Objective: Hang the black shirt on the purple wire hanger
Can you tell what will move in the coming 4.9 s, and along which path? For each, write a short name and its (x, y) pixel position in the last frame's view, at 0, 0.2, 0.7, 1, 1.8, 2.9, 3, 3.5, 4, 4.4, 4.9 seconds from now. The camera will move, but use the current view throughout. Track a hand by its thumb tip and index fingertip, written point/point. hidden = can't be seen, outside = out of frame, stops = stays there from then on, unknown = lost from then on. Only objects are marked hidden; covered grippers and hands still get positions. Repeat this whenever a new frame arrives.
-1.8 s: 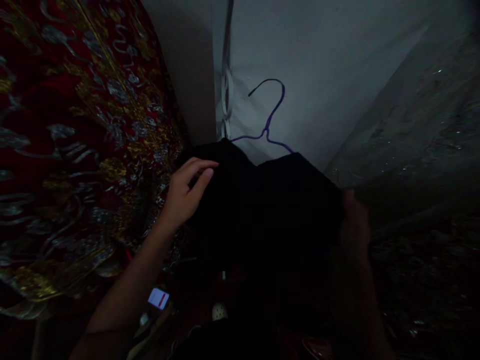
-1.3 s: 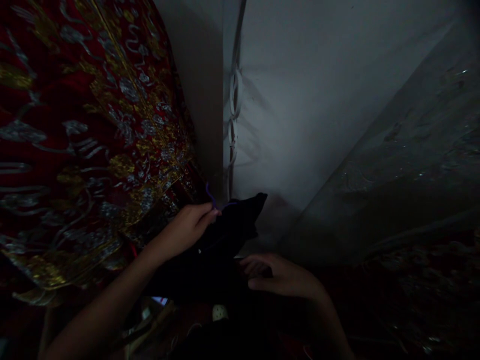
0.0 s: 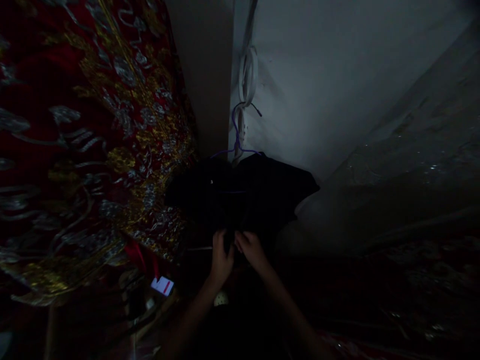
black shirt: (240, 205) (243, 205) (226, 203) (232, 218) (231, 218) (226, 244) (226, 237) (234, 231) (236, 229) (233, 234) (233, 232)
purple wire hanger: (237, 148) (237, 148) (237, 148) (237, 148) (237, 148) (237, 148) (237, 148) (237, 148) (237, 148) (237, 148) (250, 151)
left hand: (228, 242)/(226, 231) (234, 240)/(235, 234) (240, 226)/(241, 224) (236, 189)/(238, 187) (198, 218)/(202, 221) (190, 233)/(181, 244) (192, 228)/(184, 237) (204, 205)/(193, 215) (192, 200)/(188, 200) (196, 209)/(195, 200) (211, 177)/(214, 178)
right hand: (235, 231)/(237, 245) (235, 230)/(236, 246) (245, 173)/(243, 192) (241, 184)/(239, 198) (235, 225)/(236, 232) (249, 190)/(250, 195) (257, 190)/(260, 197) (275, 199)/(271, 200) (275, 203)/(270, 202) (270, 201)/(266, 202) (272, 202)/(263, 193)

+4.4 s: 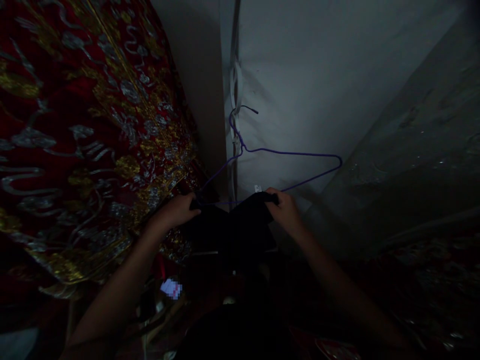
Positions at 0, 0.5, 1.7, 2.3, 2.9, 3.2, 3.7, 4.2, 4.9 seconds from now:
black shirt: (233, 234) (230, 231) (256, 222) (244, 213) (208, 254) (228, 207) (230, 213) (224, 209) (222, 210)
purple wire hanger: (244, 156) (239, 155) (233, 155) (202, 152) (223, 193) (267, 139) (242, 150) stops
left hand: (198, 211)/(197, 202) (208, 179)/(212, 180) (218, 162)/(221, 162) (211, 150)/(213, 152) (239, 193)/(247, 186) unknown
right hand: (267, 201)/(264, 202) (269, 202)/(260, 193) unknown

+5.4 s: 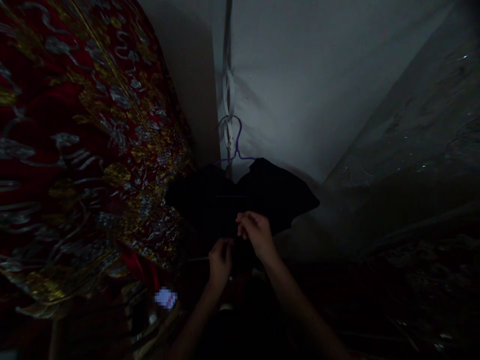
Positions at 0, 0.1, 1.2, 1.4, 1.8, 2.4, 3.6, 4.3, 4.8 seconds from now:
black shirt: (236, 208) (233, 208) (231, 222) (230, 220) (231, 210) (233, 237) (227, 237) (249, 230) (248, 227)
left hand: (230, 244)/(234, 244) (229, 240)/(229, 233) (235, 189)/(242, 188) (239, 191)/(243, 191) (167, 196)/(170, 197) (218, 222)/(221, 223) (191, 205)/(190, 212) (195, 176)/(203, 173) (203, 180)/(206, 167)
right hand: (237, 214)/(237, 223) (236, 200)/(239, 210) (240, 191)/(240, 201) (241, 192)/(241, 201) (233, 225)/(235, 233) (237, 240)/(238, 233) (257, 199)/(257, 204) (309, 204)/(311, 198) unknown

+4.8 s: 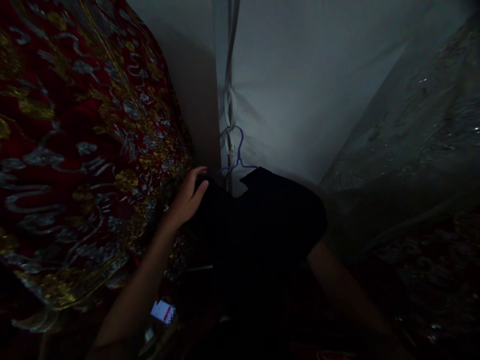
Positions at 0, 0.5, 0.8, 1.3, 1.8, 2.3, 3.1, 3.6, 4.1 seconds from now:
black shirt: (251, 228) (267, 221) (236, 278) (214, 225) (230, 221) (234, 217) (229, 212) (231, 223) (231, 213)
purple wire hanger: (239, 164) (266, 149) (220, 212) (207, 151) (230, 163) (229, 168) stops
left hand: (207, 184)/(210, 172) (219, 177)/(223, 164) (228, 218)/(236, 215) (214, 151)/(212, 163) (231, 165)/(232, 169) (232, 260)/(230, 252) (232, 231)/(231, 221) (233, 203)/(238, 202) (162, 200)/(168, 197)

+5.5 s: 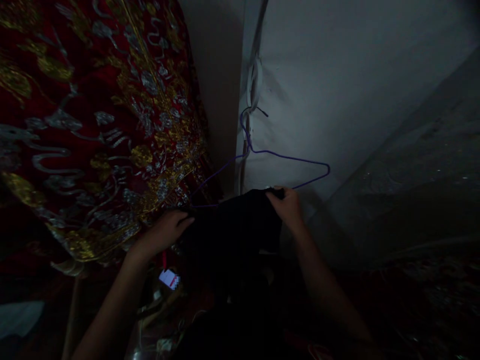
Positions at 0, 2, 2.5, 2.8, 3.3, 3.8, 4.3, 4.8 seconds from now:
black shirt: (234, 228) (259, 206) (231, 224) (211, 247) (248, 203) (246, 213) (246, 200) (237, 200)
purple wire hanger: (249, 156) (246, 140) (217, 177) (237, 182) (276, 126) (254, 145) (259, 141) (259, 141)
left hand: (193, 218)/(187, 228) (221, 158)/(222, 154) (224, 160)/(223, 172) (257, 170)/(258, 183) unknown
right hand: (266, 191)/(268, 197) (346, 158)/(308, 176) (255, 209)/(264, 212) (270, 201)/(268, 199) (320, 171)/(315, 175) (303, 183)/(297, 195) (307, 194)/(312, 191) (241, 212)/(238, 223)

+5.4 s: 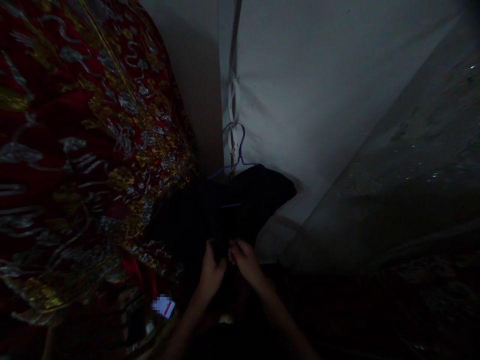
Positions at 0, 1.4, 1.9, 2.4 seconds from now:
black shirt: (221, 220) (233, 206) (250, 207) (237, 233)
left hand: (224, 253)/(219, 239) (147, 193)/(154, 194) (182, 215)/(186, 212) (199, 229)/(206, 233)
right hand: (229, 238)/(230, 252) (228, 233)/(229, 243) (264, 225)/(264, 236) (240, 239)/(245, 251)

